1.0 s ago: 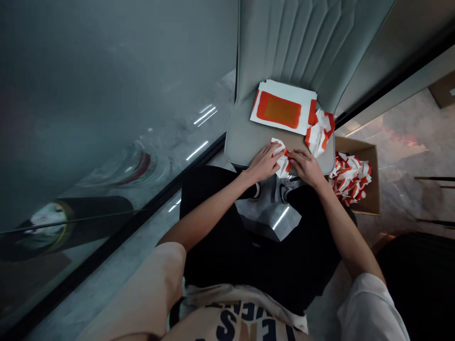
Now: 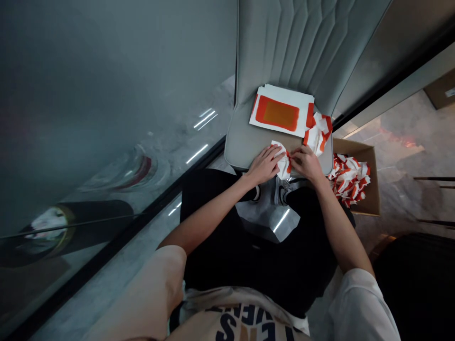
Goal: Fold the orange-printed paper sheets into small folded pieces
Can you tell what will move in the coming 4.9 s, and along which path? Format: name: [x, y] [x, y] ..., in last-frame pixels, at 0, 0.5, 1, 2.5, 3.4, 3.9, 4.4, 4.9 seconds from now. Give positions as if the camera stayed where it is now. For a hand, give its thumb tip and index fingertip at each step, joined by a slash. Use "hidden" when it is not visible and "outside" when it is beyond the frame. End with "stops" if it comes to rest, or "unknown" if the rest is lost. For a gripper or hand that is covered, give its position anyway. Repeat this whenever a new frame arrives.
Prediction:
left hand: [277, 166]/[286, 153] [276, 165]/[282, 149] [277, 165]/[284, 148] [275, 150]/[276, 145] [275, 150]/[273, 145] [275, 152]/[281, 149] [273, 150]/[278, 151] [273, 151]/[276, 153]
right hand: [291, 159]/[287, 158] [285, 157]/[280, 154] [288, 150]/[286, 149] [282, 155]/[279, 150] [285, 151]/[280, 148] [285, 153]/[282, 149] [284, 153]/[280, 149] [285, 153]/[277, 145]

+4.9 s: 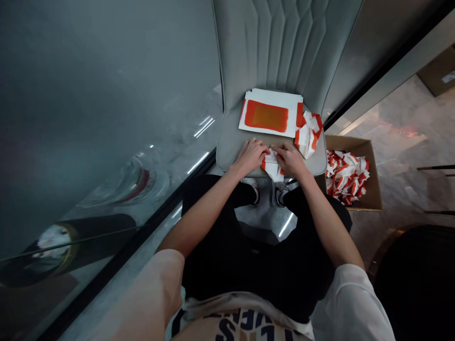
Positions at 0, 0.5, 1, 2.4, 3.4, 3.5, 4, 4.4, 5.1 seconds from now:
orange and white folded paper piece: [272, 165] [274, 165] [272, 166] [277, 155] [270, 162] [270, 163] [273, 165] [272, 180] [270, 187]
left hand: [265, 154]/[269, 155] [269, 153]/[268, 150] [272, 153]/[272, 152] [264, 172]/[269, 159] [266, 161]/[266, 157] [266, 161]/[265, 159] [269, 164]/[268, 159] [272, 181]/[272, 178] [265, 183]/[269, 178]
right hand: [277, 155]/[269, 147] [274, 148]/[270, 145] [273, 147]/[274, 148] [290, 148]/[291, 145] [281, 162]/[286, 158] [281, 164]/[283, 159] [281, 168]/[281, 161] [275, 182]/[279, 181] [286, 188]/[277, 181]

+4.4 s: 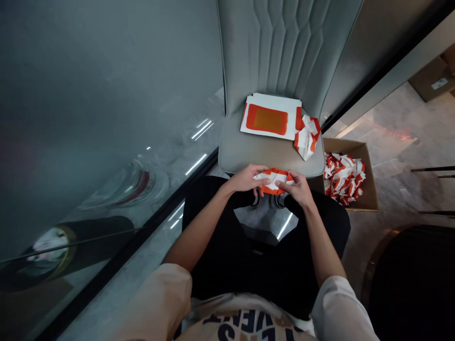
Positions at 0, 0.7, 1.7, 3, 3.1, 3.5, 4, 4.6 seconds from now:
orange and white folded paper piece: [274, 181] [272, 188] [268, 199] [274, 196] [275, 196] [274, 191] [277, 188] [275, 194]
left hand: [274, 182]/[273, 178] [266, 184]/[270, 179] [266, 201]/[267, 195] [272, 191]/[273, 195] [274, 192]/[274, 195] [275, 192]/[273, 192] [270, 187]/[271, 183] [273, 193]/[273, 199]
right hand: [276, 183]/[280, 181] [287, 189]/[278, 182] [275, 201]/[269, 198] [276, 192]/[275, 190] [275, 193]/[274, 192] [275, 190]/[274, 189] [281, 188]/[277, 181] [276, 192]/[272, 188]

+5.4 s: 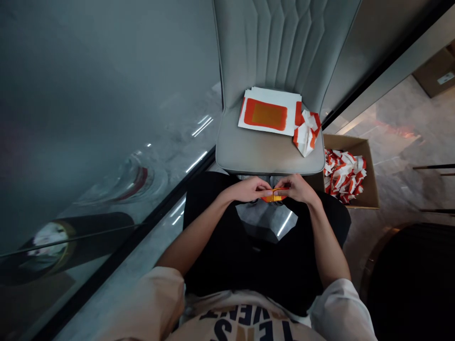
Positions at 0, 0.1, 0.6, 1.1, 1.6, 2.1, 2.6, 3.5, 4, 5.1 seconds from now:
orange and white folded paper piece: [273, 195] [272, 195] [272, 194] [269, 196] [271, 194] [270, 191] [270, 188] [273, 191] [277, 186] [299, 148]
left hand: [272, 194]/[273, 197] [274, 192]/[271, 198] [271, 190]/[270, 194] [271, 194]/[268, 198] [272, 191]/[267, 197] [269, 188]/[267, 193] [269, 186]/[268, 190] [271, 188]/[270, 190] [270, 180]/[272, 181] [293, 149]/[286, 140]
right hand: [273, 193]/[274, 192] [272, 193]/[274, 192] [279, 191]/[277, 189] [282, 194]/[277, 191] [284, 188]/[279, 183] [281, 189]/[279, 184] [280, 185]/[280, 183] [277, 187]/[277, 187] [280, 184]/[279, 184] [306, 151]/[303, 150]

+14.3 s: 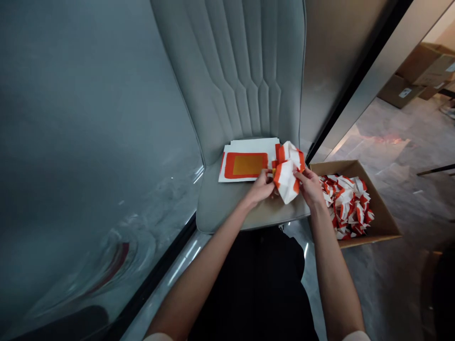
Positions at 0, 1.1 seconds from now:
bunch of creased orange and white papers: [289, 171] [341, 196]
left hand: [280, 181]/[275, 174] [248, 182]/[246, 170]
right hand: [295, 171]/[296, 168] [350, 168]/[351, 165]

